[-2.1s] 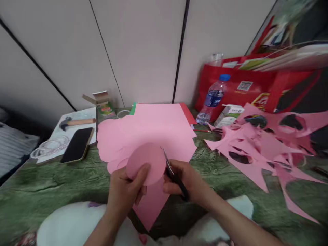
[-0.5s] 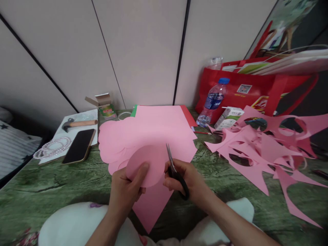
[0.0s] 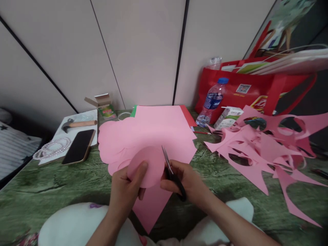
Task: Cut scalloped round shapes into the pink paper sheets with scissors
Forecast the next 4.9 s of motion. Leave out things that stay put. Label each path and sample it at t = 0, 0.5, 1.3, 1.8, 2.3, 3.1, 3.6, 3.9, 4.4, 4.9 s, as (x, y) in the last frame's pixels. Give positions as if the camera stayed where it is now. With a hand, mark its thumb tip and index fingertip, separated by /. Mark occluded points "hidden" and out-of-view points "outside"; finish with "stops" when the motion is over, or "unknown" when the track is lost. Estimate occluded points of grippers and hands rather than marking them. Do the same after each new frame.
black-handled scissors: (170, 172) (169, 175) (170, 175) (177, 165) (174, 168) (175, 167) (172, 166) (169, 172) stops
pink paper circle: (146, 167) (146, 167) (145, 166) (148, 169) (150, 168) (153, 166) (149, 163) (145, 160) (146, 162) (146, 162)
left hand: (146, 164)/(142, 195) (147, 164)/(137, 186) (144, 163)/(138, 188) (148, 165)/(140, 187) (149, 163)/(138, 180) (151, 163)/(144, 179) (155, 162)/(157, 180) (151, 161)/(152, 181) (153, 163)/(153, 186) (152, 163)/(154, 188)
right hand: (158, 190)/(164, 177) (158, 197)/(166, 182) (157, 191)/(163, 182) (164, 169)/(167, 165) (158, 183)/(166, 170) (160, 177)/(167, 168) (158, 177)/(164, 171) (159, 186)/(159, 174) (159, 186)/(167, 179) (159, 186)/(164, 181)

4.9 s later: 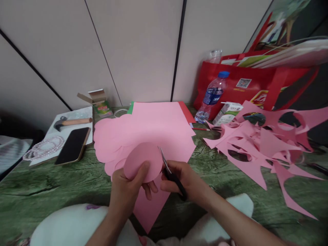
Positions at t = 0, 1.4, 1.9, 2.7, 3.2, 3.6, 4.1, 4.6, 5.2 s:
left hand: (150, 163)/(153, 188) (150, 166)/(149, 186) (151, 165)/(145, 194) (147, 162)/(148, 183) (149, 165)/(142, 191) (150, 166)/(140, 194) (149, 166)/(138, 191) (149, 167)/(136, 190) (149, 164)/(144, 191)

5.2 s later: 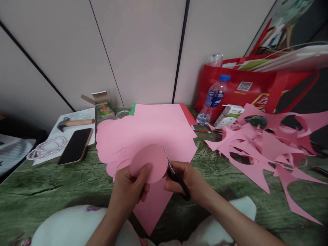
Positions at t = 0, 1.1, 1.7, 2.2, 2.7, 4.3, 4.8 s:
black-handled scissors: (172, 172) (176, 165) (178, 164) (170, 172) (171, 172) (201, 146) (189, 151)
pink paper circle: (149, 163) (148, 164) (151, 166) (146, 161) (148, 163) (107, 131) (107, 131)
pink paper sheet with round cutout: (156, 191) (156, 191) (156, 191) (156, 191) (156, 191) (152, 172) (146, 171)
left hand: (152, 165)/(147, 191) (151, 166)/(139, 186) (153, 164)/(143, 187) (149, 162)/(147, 187) (149, 162)/(147, 190) (127, 148)/(124, 148) (132, 157)/(128, 148)
right hand: (161, 189)/(169, 181) (162, 173)/(167, 172) (161, 175)/(168, 167) (160, 189)/(165, 180) (161, 189)/(168, 182) (190, 141)/(190, 143) (180, 147)/(178, 147)

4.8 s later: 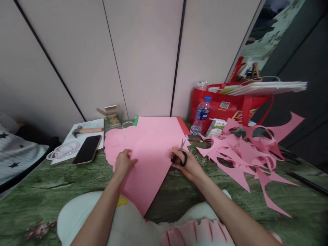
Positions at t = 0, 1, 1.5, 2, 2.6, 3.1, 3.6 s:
black-handled scissors: (181, 152) (191, 145) (183, 139) (174, 148) (166, 153) (165, 148) (167, 152)
pink paper sheet with round cutout: (148, 169) (160, 153) (148, 124) (145, 132) (148, 130) (147, 133) (146, 136)
left hand: (136, 159)/(132, 152) (153, 151)/(153, 157) (156, 133)/(149, 134) (151, 137)/(146, 142) (156, 138)/(149, 141) (154, 142)/(144, 148) (153, 145)/(144, 150)
right hand: (174, 148)/(173, 150) (182, 141)/(184, 138) (171, 140)/(174, 136) (166, 149)/(166, 146) (158, 159)/(157, 155) (156, 151)/(157, 151) (156, 158)/(157, 153)

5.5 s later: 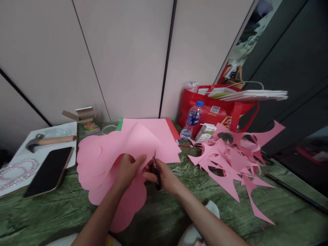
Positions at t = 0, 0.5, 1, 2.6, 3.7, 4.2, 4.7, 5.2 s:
black-handled scissors: (155, 167) (158, 168) (160, 168) (158, 168) (159, 165) (160, 165) (162, 166) (164, 164)
pink paper sheet with round cutout: hidden hidden (138, 146) (139, 148) (141, 150) (141, 150) (141, 151) (142, 154)
right hand: (143, 176)/(148, 170) (147, 180)/(151, 171) (148, 178)/(152, 169) (148, 182)/(151, 169) (149, 176)/(156, 166) (149, 175)/(155, 167) (150, 172)/(158, 166) (155, 171)/(159, 164)

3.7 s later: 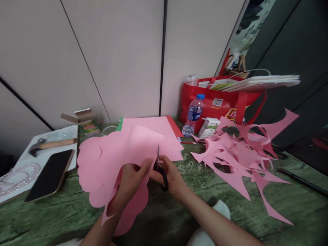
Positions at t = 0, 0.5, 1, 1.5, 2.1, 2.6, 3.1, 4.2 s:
black-handled scissors: (158, 164) (159, 164) (161, 165) (162, 163) stops
left hand: (151, 160)/(139, 179) (149, 159)/(141, 179) (152, 161)/(144, 179) (154, 164)/(149, 181) (158, 162)/(152, 180) (158, 164)/(151, 181) unknown
right hand: (147, 175)/(155, 164) (147, 175)/(154, 166) (148, 172)/(157, 164) (152, 171)/(157, 163) (152, 170)/(158, 162) (152, 171)/(159, 163) (153, 170)/(160, 161) (153, 168)/(160, 163)

